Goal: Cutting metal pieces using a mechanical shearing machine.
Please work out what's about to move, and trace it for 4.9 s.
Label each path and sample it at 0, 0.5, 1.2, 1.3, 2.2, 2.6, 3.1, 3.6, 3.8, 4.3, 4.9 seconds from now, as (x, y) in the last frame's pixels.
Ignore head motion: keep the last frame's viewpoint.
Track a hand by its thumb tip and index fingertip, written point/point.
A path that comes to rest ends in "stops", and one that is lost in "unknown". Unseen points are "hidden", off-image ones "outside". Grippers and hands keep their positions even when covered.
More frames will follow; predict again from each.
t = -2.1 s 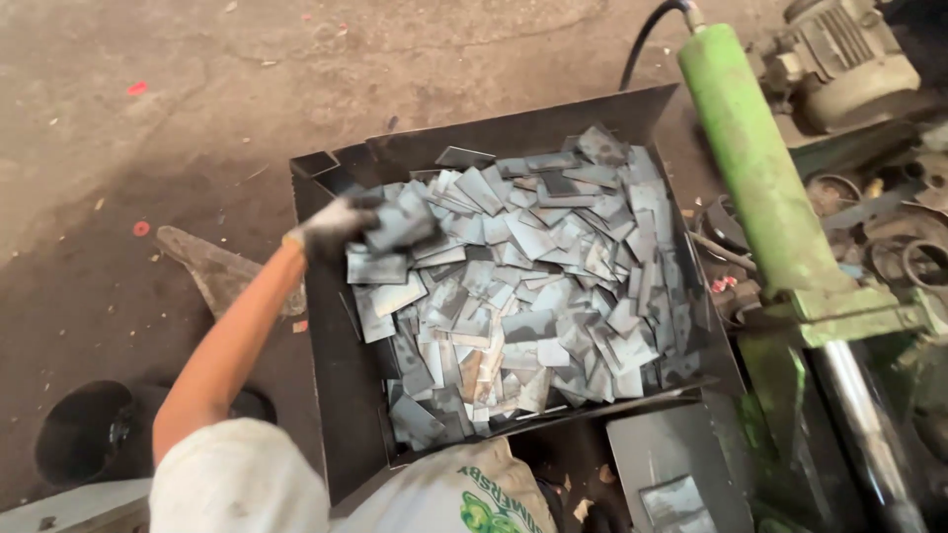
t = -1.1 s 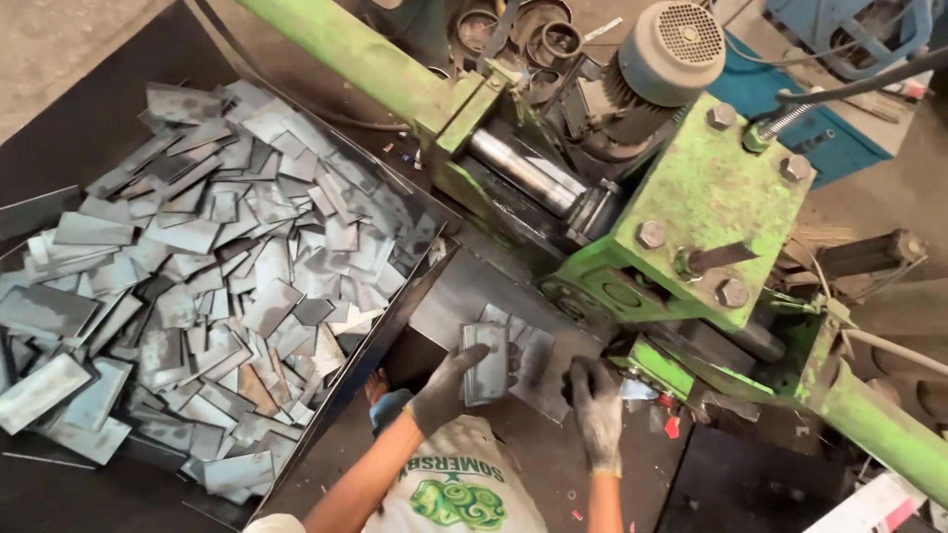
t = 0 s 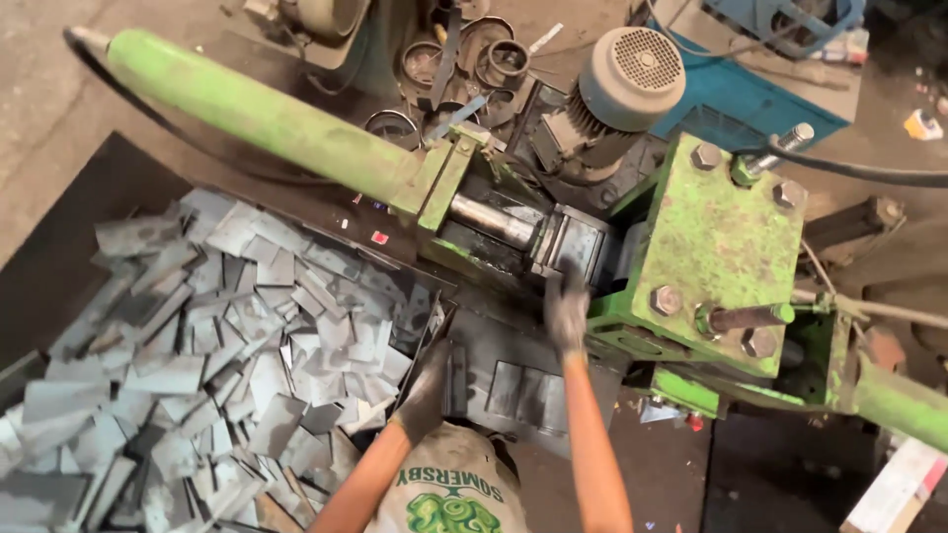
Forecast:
stack of gray metal plates: (437, 333) (411, 357) (516, 216) (497, 203) (438, 332) (532, 223) (435, 345) (423, 353) (433, 340) (572, 244) (438, 342)
stamped rectangular metal plate: (578, 247) (539, 286) (509, 372) (508, 374) (502, 384) stops
stamped rectangular metal plate: hidden hidden hidden (536, 217) (543, 356) (536, 387) (533, 390) stops
stamped rectangular metal plate: hidden hidden (586, 215) (586, 215) (586, 215) (586, 215) (590, 231) (547, 346) (570, 403) (549, 390) (548, 394)
left hand: (449, 343)/(457, 344) (423, 396)/(416, 342) (513, 208)/(510, 199) (506, 201)/(501, 193) (437, 319)/(448, 325) (530, 211)/(522, 202) (443, 324)/(448, 327) (428, 336)/(434, 346) (438, 319)/(446, 325) (562, 228)/(558, 220) (446, 318)/(451, 323)
right hand: (551, 278)/(564, 260) (557, 302)/(574, 277) (491, 367)/(520, 353) (505, 327)/(519, 315) (552, 364)/(555, 343) (540, 378)/(552, 365) (539, 247)/(554, 237) (563, 353)/(562, 331) (575, 398)/(580, 384) (544, 375)/(557, 363) (559, 267)/(574, 241)

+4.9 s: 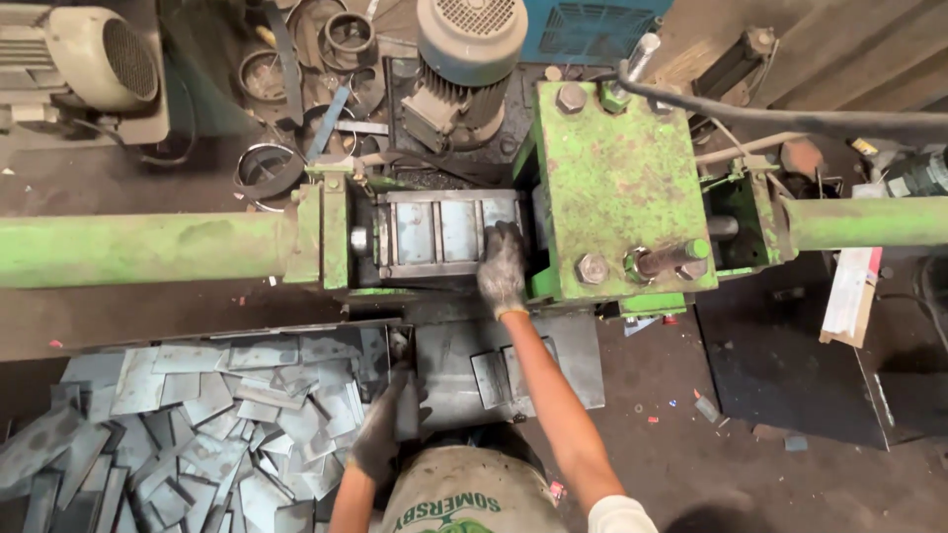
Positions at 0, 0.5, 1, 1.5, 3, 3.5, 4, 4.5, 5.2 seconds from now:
stack of gray metal plates: (404, 400) (464, 400) (519, 401) (509, 474) outside outside (411, 505) (514, 466) (546, 460)
small bunch of gray metal plates: hidden hidden hidden hidden hidden outside outside (404, 494) hidden
left hand: (400, 376)/(409, 370) (485, 407)/(495, 418) (489, 409)/(508, 424) (479, 451)/(506, 444) outside outside outside (368, 491)/(386, 469) (308, 427)/(298, 431)
right hand: (487, 262)/(489, 230) (491, 371)/(495, 354) (630, 411)/(623, 404) (639, 324)/(640, 315) outside outside (420, 527)/(410, 508) (520, 486)/(507, 465) (552, 481)/(541, 465)

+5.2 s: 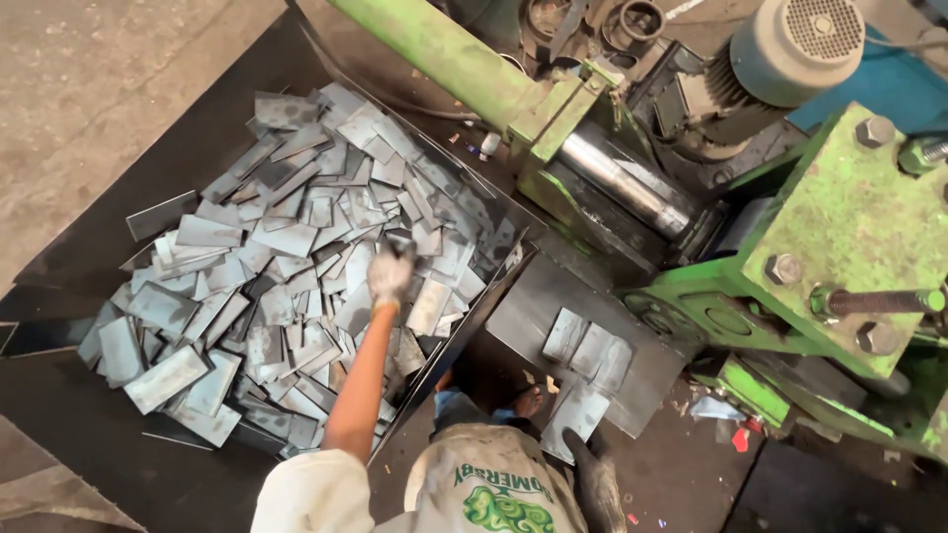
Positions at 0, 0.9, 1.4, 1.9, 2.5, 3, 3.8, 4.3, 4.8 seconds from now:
stack of gray metal plates: (575, 417) (693, 409) (623, 406) (506, 409) (685, 411) (622, 410) (564, 405) (579, 401) (705, 389)
stamped rectangular metal plate: hidden hidden (871, 337) (712, 387) (673, 378) (641, 370) (641, 370) hidden hidden
stamped rectangular metal plate: hidden hidden hidden hidden (856, 333) (856, 333) (794, 389) (628, 359) (644, 367)
left hand: (420, 250)/(407, 250) (596, 393)/(616, 379) (611, 388)/(634, 395) (492, 400)/(516, 404) (685, 408)/(666, 379) (621, 426)/(619, 398) (550, 397)/(579, 408) (574, 396)/(569, 384) (710, 390)/(705, 369)
right hand: (569, 433)/(565, 419) (684, 424)/(681, 401) (842, 339)/(877, 335) (726, 406)/(731, 391) (699, 435)/(680, 412) (870, 359)/(886, 358) (816, 390)/(793, 378) (602, 361)/(603, 354) (812, 406)/(804, 402)

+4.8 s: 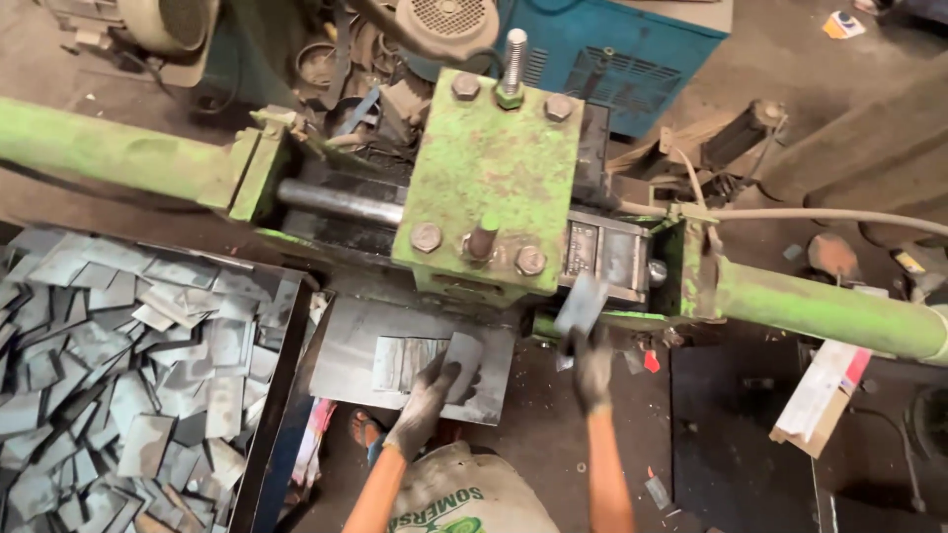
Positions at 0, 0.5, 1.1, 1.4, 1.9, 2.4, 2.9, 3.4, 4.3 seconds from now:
stack of gray metal plates: (461, 366) (374, 441) (358, 450) (337, 453) outside (464, 399) hidden hidden hidden
flat gray metal plate: (621, 259) (621, 259) (614, 276) (475, 371) (399, 352) hidden hidden hidden hidden
flat gray metal plate: (581, 306) (579, 252) (583, 254) (583, 254) (583, 254) (583, 254) hidden hidden hidden
left hand: (456, 367)/(462, 346) (369, 442)/(367, 421) (350, 453)/(359, 433) (332, 460)/(335, 442) outside (457, 403)/(456, 392) (439, 407)/(439, 393) (392, 437)/(390, 423) (347, 376)/(337, 365)
right hand: (575, 330)/(576, 329) (555, 252)/(553, 238) (613, 284)/(602, 270) (470, 360)/(470, 340) (386, 346)/(374, 331) (490, 389)/(490, 375) (567, 254)/(571, 236) (538, 291)/(544, 263) (518, 426)/(518, 406)

